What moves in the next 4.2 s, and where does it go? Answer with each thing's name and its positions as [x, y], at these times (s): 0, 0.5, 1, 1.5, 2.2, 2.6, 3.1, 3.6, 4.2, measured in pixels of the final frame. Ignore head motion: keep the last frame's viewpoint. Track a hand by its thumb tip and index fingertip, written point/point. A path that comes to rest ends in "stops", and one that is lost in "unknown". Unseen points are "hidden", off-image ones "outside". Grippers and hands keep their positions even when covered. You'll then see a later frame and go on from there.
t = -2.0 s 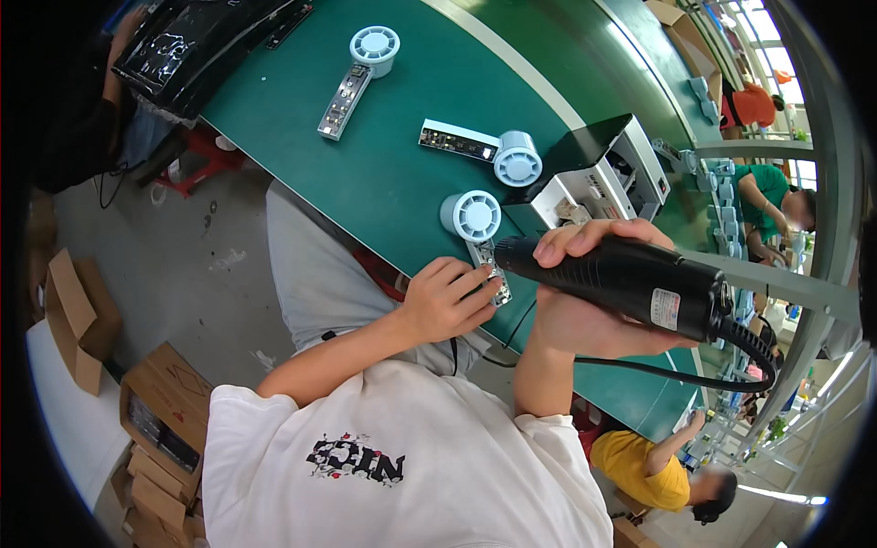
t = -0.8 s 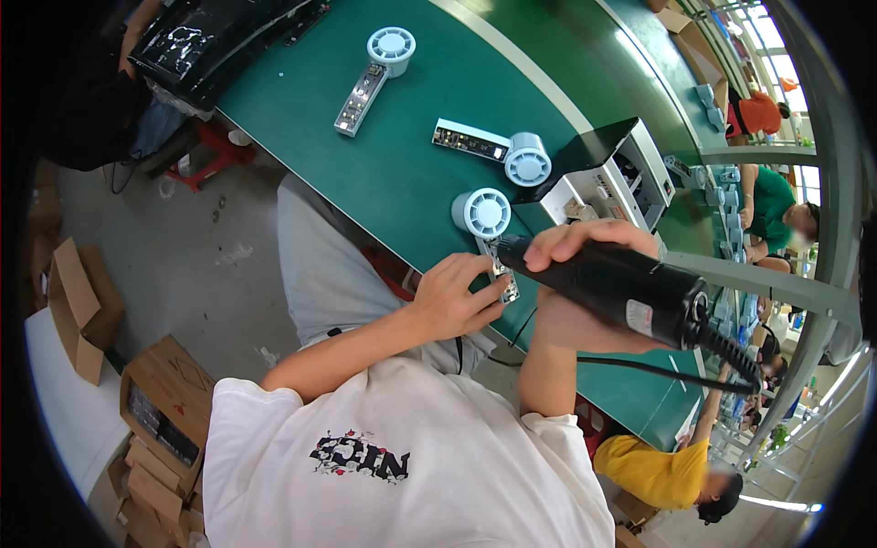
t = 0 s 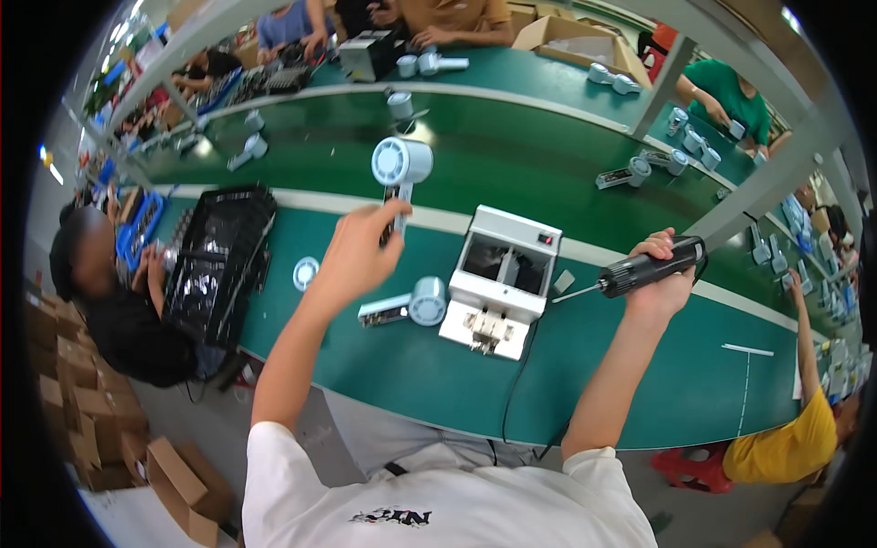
black electric screwdriver: [650, 267] [657, 264] [662, 269] [627, 296] [622, 312] [600, 307] [571, 303] [535, 320] [487, 380]
light blue handheld fan: [399, 182] [476, 125] [482, 146] stops
light blue handheld fan: [307, 278] [307, 278] [307, 278] [303, 290] [430, 375] [433, 375] [439, 374] [444, 374] [447, 375]
left hand: [394, 235]/[404, 214] [445, 152]/[460, 144] [333, 241]/[327, 235] [312, 307]/[299, 314] [440, 397]/[425, 404] [448, 420]/[429, 403] [457, 430]/[445, 404] [465, 425]/[450, 403] [469, 422]/[452, 403]
right hand: [690, 248]/[672, 233] [712, 278]/[688, 241] [725, 275]/[699, 241] [714, 275]/[666, 241] [710, 279]/[658, 251] [711, 296]/[621, 247] [674, 310]/[562, 250] [635, 332]/[524, 279] [577, 412]/[479, 339]

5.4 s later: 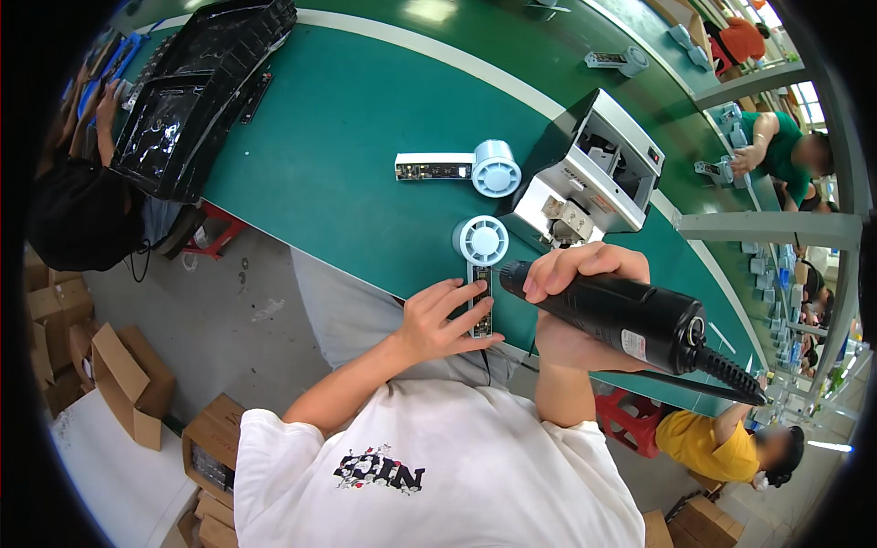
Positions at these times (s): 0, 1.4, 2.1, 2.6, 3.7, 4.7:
black electric screwdriver: [607, 310] [621, 363] [614, 363] [590, 388] [646, 335] [623, 345]
light blue handheld fan: [481, 267] [479, 247] stops
left hand: [496, 328]/[488, 301] [500, 310]/[508, 284] stops
right hand: [561, 297]/[597, 265] [685, 425]/[638, 326] [668, 431]/[625, 327] [572, 397]/[576, 360] [713, 389]/[666, 294] [674, 400]/[615, 307]

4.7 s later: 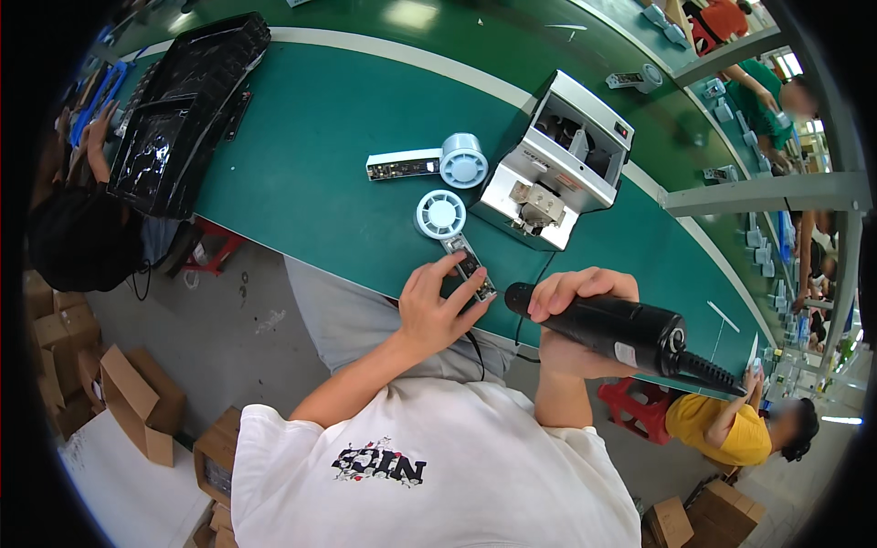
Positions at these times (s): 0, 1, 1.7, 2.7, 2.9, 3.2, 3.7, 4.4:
black electric screwdriver: [598, 322] [593, 236] [534, 243] [516, 267] [522, 259] [698, 255] [737, 244] [736, 236]
light blue handheld fan: [454, 238] [455, 237] [454, 239] [452, 237] [454, 237] [451, 239] [443, 239] [579, 15]
left hand: [485, 296]/[484, 271] [484, 299]/[478, 274] [484, 301]/[479, 274] [484, 301]/[480, 275] [487, 298]/[481, 273] [487, 298]/[480, 271] [488, 302]/[472, 281] [514, 23]/[530, 27]
right hand: [659, 378]/[586, 284] [714, 300]/[587, 180] [628, 321]/[511, 189] [558, 330]/[480, 207] [567, 283]/[495, 198] [786, 330]/[750, 201] [790, 258]/[782, 221] [779, 269]/[772, 215]

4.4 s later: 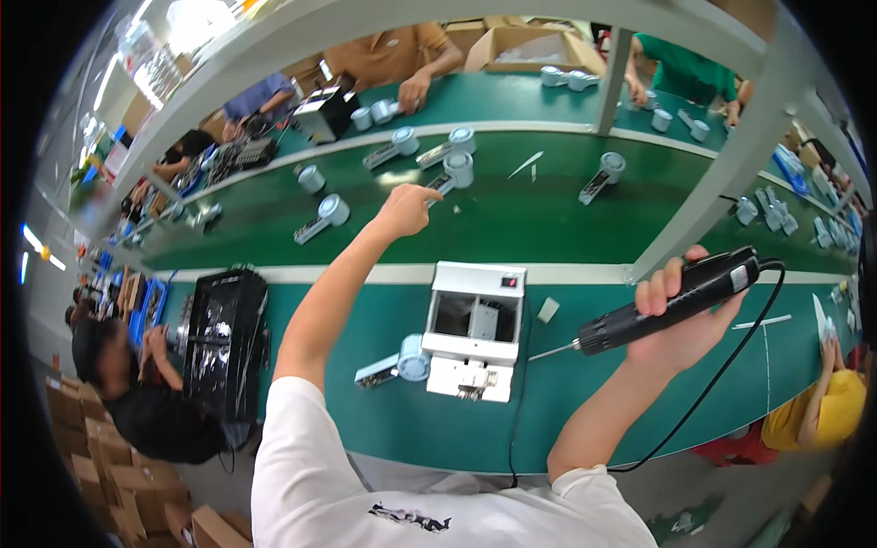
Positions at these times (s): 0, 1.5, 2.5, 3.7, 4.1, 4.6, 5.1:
black electric screwdriver: [667, 301] [653, 351] [520, 370] [511, 446] [513, 457] [501, 454] [501, 459]
light blue handheld fan: [451, 175] [462, 227] stops
light blue handheld fan: [323, 218] [408, 442] [464, 429] stops
left hand: [424, 204]/[439, 197] [424, 455]/[391, 439] [470, 445]/[445, 430] [473, 447]/[446, 434] [470, 450]/[460, 435] [469, 451]/[462, 445] [469, 451]/[458, 451]
right hand: [746, 287]/[696, 249] [751, 335]/[675, 296] [610, 380]/[506, 314] [589, 478]/[506, 405] [598, 491]/[512, 418] [579, 478]/[499, 417] [582, 489]/[496, 424]

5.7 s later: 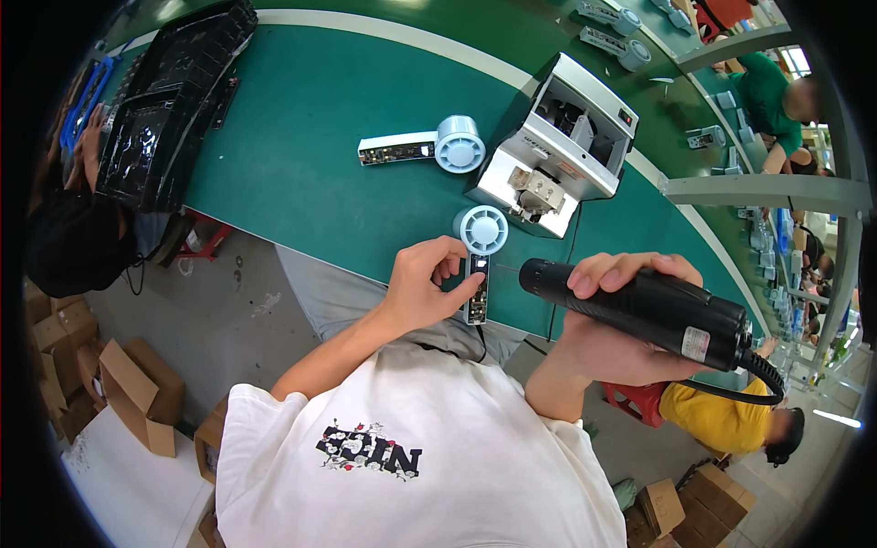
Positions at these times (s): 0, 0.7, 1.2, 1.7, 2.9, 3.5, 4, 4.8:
black electric screwdriver: [637, 308] [618, 288] [610, 286] [609, 293] [657, 280] [616, 357] [610, 355] [581, 373]
light blue handheld fan: [480, 255] [481, 256] [480, 256] [481, 255] [470, 246] [473, 238] stops
left hand: [479, 279]/[465, 261] [480, 279]/[461, 265] [479, 280]/[460, 266] [479, 281]/[460, 268] [493, 313]/[488, 269] [498, 305]/[497, 255] stops
right hand: [714, 376]/[669, 258] [694, 360]/[637, 239] [687, 361]/[625, 237] [669, 379]/[606, 254] [739, 350]/[675, 224] [675, 429]/[634, 316] [663, 428]/[629, 318] [546, 397]/[577, 342]

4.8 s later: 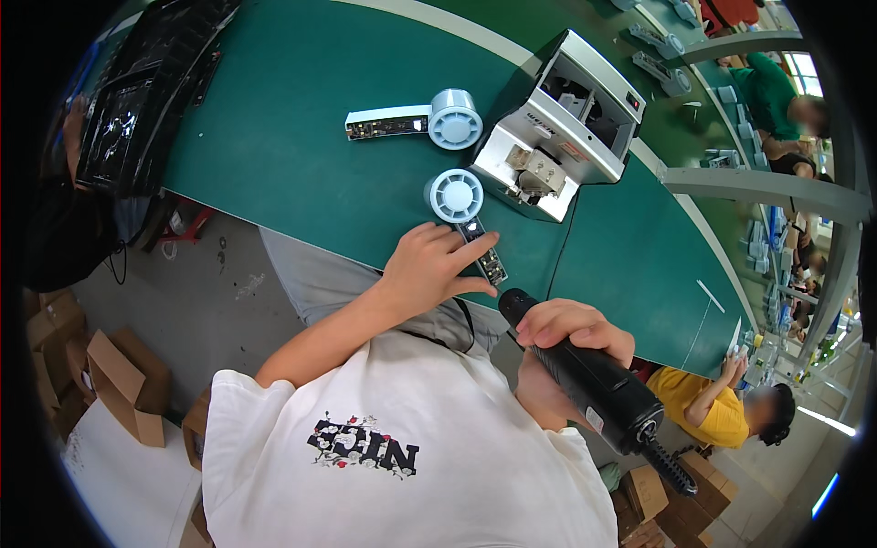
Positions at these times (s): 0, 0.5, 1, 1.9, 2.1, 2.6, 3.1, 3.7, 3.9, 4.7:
black electric screwdriver: [584, 367] [690, 221] [648, 303] [625, 322] [620, 326] [684, 244] [650, 250] [591, 246] [586, 255] [678, 297]
left hand: [485, 290]/[493, 236] [489, 291]/[492, 230] [488, 286]/[491, 230] [486, 283]/[488, 233] [487, 282]/[488, 234] [486, 282]/[495, 232] [487, 285]/[500, 240] [486, 287]/[497, 244] [485, 287]/[497, 245] [484, 296]/[478, 256]
right hand: [547, 393]/[579, 334] [773, 315]/[718, 160] [720, 379]/[677, 254] [675, 396]/[637, 285] [669, 402]/[627, 292] [762, 329]/[715, 182] [743, 333]/[668, 192] [693, 323]/[591, 184] [674, 342]/[581, 197] [757, 329]/[704, 240]

